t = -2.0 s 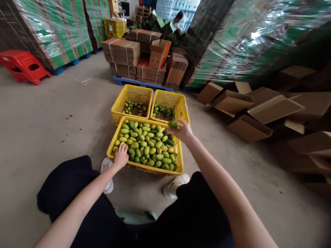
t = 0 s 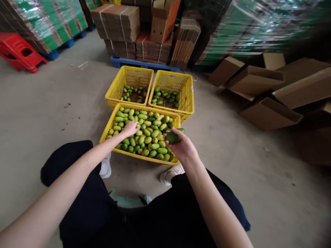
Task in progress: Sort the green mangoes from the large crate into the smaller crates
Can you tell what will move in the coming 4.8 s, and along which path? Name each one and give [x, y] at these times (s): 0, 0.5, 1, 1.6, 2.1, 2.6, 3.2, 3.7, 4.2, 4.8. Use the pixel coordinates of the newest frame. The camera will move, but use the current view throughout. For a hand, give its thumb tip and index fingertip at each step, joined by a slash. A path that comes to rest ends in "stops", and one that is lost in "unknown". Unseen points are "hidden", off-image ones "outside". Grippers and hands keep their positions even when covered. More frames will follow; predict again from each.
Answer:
large dark green mango: [174, 136] [177, 134] [157, 129] [156, 129] [158, 125] [155, 134] [158, 127] [158, 126] [159, 129] [157, 137]
small yellow-green mango: hidden hidden [140, 128] [145, 124] [143, 122] [144, 132] [147, 126] [146, 127] [139, 119] [136, 122]
left hand: [137, 129]/[139, 126] [147, 125]/[147, 125] [144, 124]/[147, 123] [145, 131]/[146, 119] [145, 127]/[144, 114] [148, 124]/[145, 136] [148, 132]/[148, 122] [148, 133]/[147, 124] [136, 115]/[140, 115] [135, 115]/[141, 118]
right hand: [169, 129]/[171, 129] [178, 130]/[177, 127] [154, 134]/[158, 128] [147, 134]/[156, 122] [153, 127]/[159, 119] [155, 127]/[146, 130] [148, 130]/[160, 121] [149, 131]/[163, 120] [159, 124]/[161, 125] [156, 124]/[157, 127]

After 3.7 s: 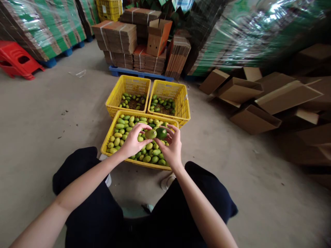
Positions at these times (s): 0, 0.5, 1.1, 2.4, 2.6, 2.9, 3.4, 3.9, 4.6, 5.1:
large dark green mango: [161, 133] [162, 136] [160, 143] [161, 141] [163, 142] [163, 151] [160, 147] [151, 138] [161, 134] [160, 133]
small yellow-green mango: [151, 134] [143, 126] [140, 129] [142, 133] [142, 134] [137, 137] [132, 145] [141, 137] [149, 132] [148, 133]
left hand: [153, 139]/[151, 131] [141, 123]/[144, 123] [138, 122]/[144, 125] [140, 129]/[146, 134] [141, 128]/[147, 138] [136, 129]/[140, 140] [136, 142]/[136, 143] [144, 144]/[143, 132] [152, 141]/[151, 129] [151, 140]/[151, 127]
right hand: [154, 138]/[167, 127] [163, 131]/[164, 132] [159, 130]/[159, 134] [160, 134]/[157, 136] [164, 134]/[161, 136] [160, 142]/[160, 144] [152, 149]/[162, 141] [149, 141]/[149, 132] [154, 140]/[165, 123] [155, 138]/[167, 124]

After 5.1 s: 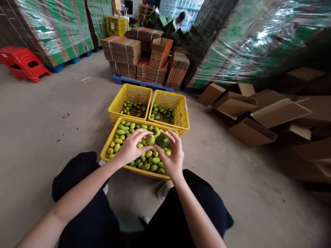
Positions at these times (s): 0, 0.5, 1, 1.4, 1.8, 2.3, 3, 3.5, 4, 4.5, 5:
large dark green mango: [162, 141] [163, 149] [159, 142] [160, 139] [160, 139] [164, 148] [161, 151] [160, 152] [157, 148] [153, 150] [158, 140]
small yellow-green mango: [150, 140] [150, 145] [145, 133] [149, 137] [149, 135] [135, 135] [141, 141] [139, 142] [139, 142] [142, 143] [148, 136]
left hand: [153, 147]/[152, 134] [151, 135]/[157, 145] [147, 135]/[149, 126] [153, 145]/[150, 133] [149, 140]/[147, 129] [138, 127]/[138, 130] [140, 132]/[146, 137] [139, 132]/[145, 134] [138, 139]/[142, 137] [141, 139]/[145, 138] [152, 140]/[146, 131]
right hand: [156, 145]/[168, 132] [161, 140]/[154, 144] [159, 139]/[162, 132] [156, 142]/[161, 133] [155, 143]/[161, 132] [162, 137]/[161, 140] [158, 138]/[159, 144] [160, 139]/[158, 141] [158, 142]/[155, 143] [152, 141]/[150, 143] [151, 144]/[159, 135]

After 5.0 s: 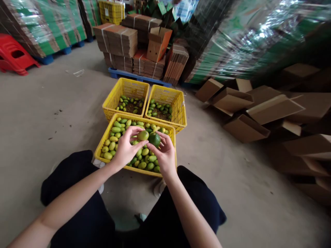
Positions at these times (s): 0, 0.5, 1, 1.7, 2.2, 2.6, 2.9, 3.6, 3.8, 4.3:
large dark green mango: [154, 140] [154, 143] [158, 145] [152, 147] [153, 148] [157, 142] [158, 134] [154, 133] [155, 133] [155, 128]
small yellow-green mango: [143, 136] [142, 139] [141, 134] [135, 137] [135, 140] [132, 133] [133, 128] [134, 128] [135, 127] [142, 127]
left hand: [147, 140]/[141, 130] [147, 143]/[142, 134] [141, 133]/[141, 132] [138, 129]/[141, 138] [137, 133]/[139, 133] [136, 123]/[137, 127] [135, 119]/[140, 119] [132, 119]/[135, 117] [133, 120]/[137, 120] [148, 132]/[140, 121]
right hand: [147, 144]/[155, 134] [146, 147]/[152, 136] [159, 136]/[155, 139] [152, 139]/[151, 142] [155, 137]/[150, 140] [160, 134]/[154, 130] [162, 127]/[156, 120] [160, 124]/[159, 120] [160, 126]/[156, 118] [149, 131]/[157, 120]

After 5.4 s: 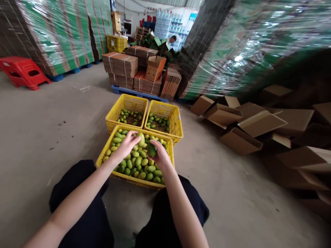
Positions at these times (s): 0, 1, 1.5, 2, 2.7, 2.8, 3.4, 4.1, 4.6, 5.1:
large dark green mango: hidden [158, 146] [166, 157] [166, 164] [160, 169] [163, 134] hidden hidden hidden hidden
small yellow-green mango: [141, 139] [135, 138] [125, 224] hidden hidden hidden hidden hidden hidden hidden
pale yellow-green mango: hidden hidden hidden hidden hidden hidden hidden [135, 161] [129, 164] [123, 163]
left hand: [141, 137]/[139, 136] [134, 131]/[140, 132] [144, 228]/[136, 220] [123, 163]/[120, 163] [122, 162]/[122, 158] [122, 163]/[122, 159] [123, 164]/[123, 159] [135, 168]/[140, 152] [132, 172]/[130, 160] [126, 169]/[122, 161]

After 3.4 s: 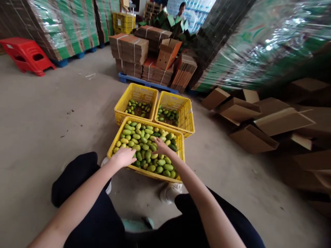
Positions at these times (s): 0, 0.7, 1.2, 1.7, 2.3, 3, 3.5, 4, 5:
pale yellow-green mango: hidden [147, 157] [141, 159] [135, 157] [139, 148] [142, 134] [152, 139] stops
long dark green mango: hidden hidden hidden hidden [173, 142] [170, 147] [165, 142] stops
left hand: [135, 159]/[134, 153] [148, 164]/[153, 148] [144, 167]/[142, 155] [137, 164]/[133, 156] [145, 155]/[138, 147] [148, 137]/[147, 138] [158, 145]/[153, 135] [156, 143]/[151, 133] [155, 145]/[152, 133]
right hand: [152, 155]/[151, 140] [148, 148]/[147, 149] [159, 154]/[160, 155] [169, 145]/[166, 143] [171, 146]/[173, 141] [171, 148]/[172, 142] [160, 144]/[161, 136] [158, 142]/[159, 135] [160, 144]/[163, 139]

